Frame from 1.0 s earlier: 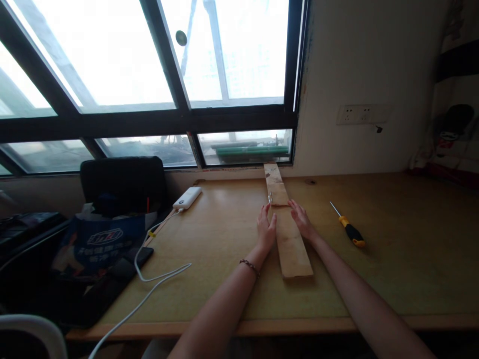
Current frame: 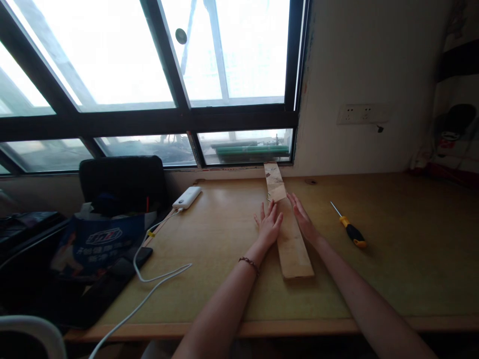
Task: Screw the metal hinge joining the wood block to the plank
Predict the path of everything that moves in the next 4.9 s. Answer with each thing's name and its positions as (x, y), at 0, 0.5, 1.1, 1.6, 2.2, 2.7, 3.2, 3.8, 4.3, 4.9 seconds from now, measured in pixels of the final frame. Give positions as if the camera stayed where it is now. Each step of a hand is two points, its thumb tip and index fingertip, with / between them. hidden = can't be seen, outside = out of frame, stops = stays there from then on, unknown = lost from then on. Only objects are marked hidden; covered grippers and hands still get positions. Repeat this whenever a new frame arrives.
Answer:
small hinged wood block: (277, 192) (258, 198) (259, 208) (260, 207) (258, 206) (262, 194) (279, 198) (280, 198) (280, 199) (272, 191)
left hand: (284, 215)/(280, 205) (268, 210)/(266, 204) (261, 212)/(263, 211) (272, 216)/(275, 214) (261, 214)/(259, 212) (270, 214)/(272, 206) (275, 216)/(280, 211) (276, 216)/(279, 210) (276, 216)/(282, 210) (277, 213)/(274, 201)

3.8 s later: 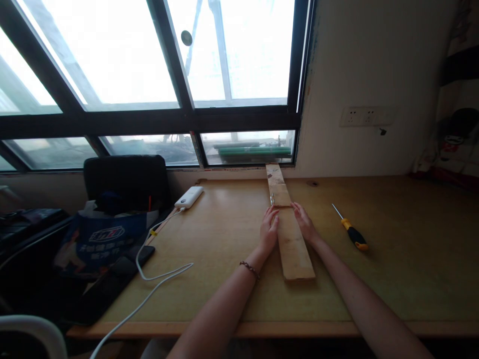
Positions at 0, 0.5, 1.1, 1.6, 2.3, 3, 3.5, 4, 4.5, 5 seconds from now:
long wooden plank: (287, 219) (288, 220) (288, 220) (287, 219) (287, 219) (288, 219) (322, 213) (377, 178) (375, 170) (371, 170)
small hinged wood block: (282, 199) (282, 200) (274, 192) (259, 199) (260, 207) (264, 208) (290, 196) (345, 173) (348, 164) (345, 165)
left hand: (278, 217)/(281, 212) (278, 217)/(283, 211) (279, 214)/(276, 203) (261, 212)/(264, 206) (260, 213)/(264, 210) (284, 229)/(280, 218) (316, 226)/(306, 215) unknown
right hand: (296, 210)/(293, 203) (298, 209)/(300, 199) (297, 209)/(292, 198) (298, 208)/(295, 201) (297, 208)/(294, 202) (292, 214)/(286, 220) (328, 213)/(319, 219) (391, 199)/(383, 199) (380, 188)/(375, 187) (378, 187)/(372, 187)

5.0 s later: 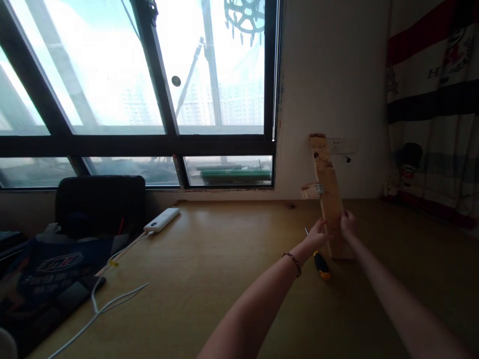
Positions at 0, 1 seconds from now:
long wooden plank: (331, 196) (319, 201)
small hinged wood block: (309, 191) (298, 195)
right hand: (343, 212)/(339, 212) (238, 251)/(239, 237)

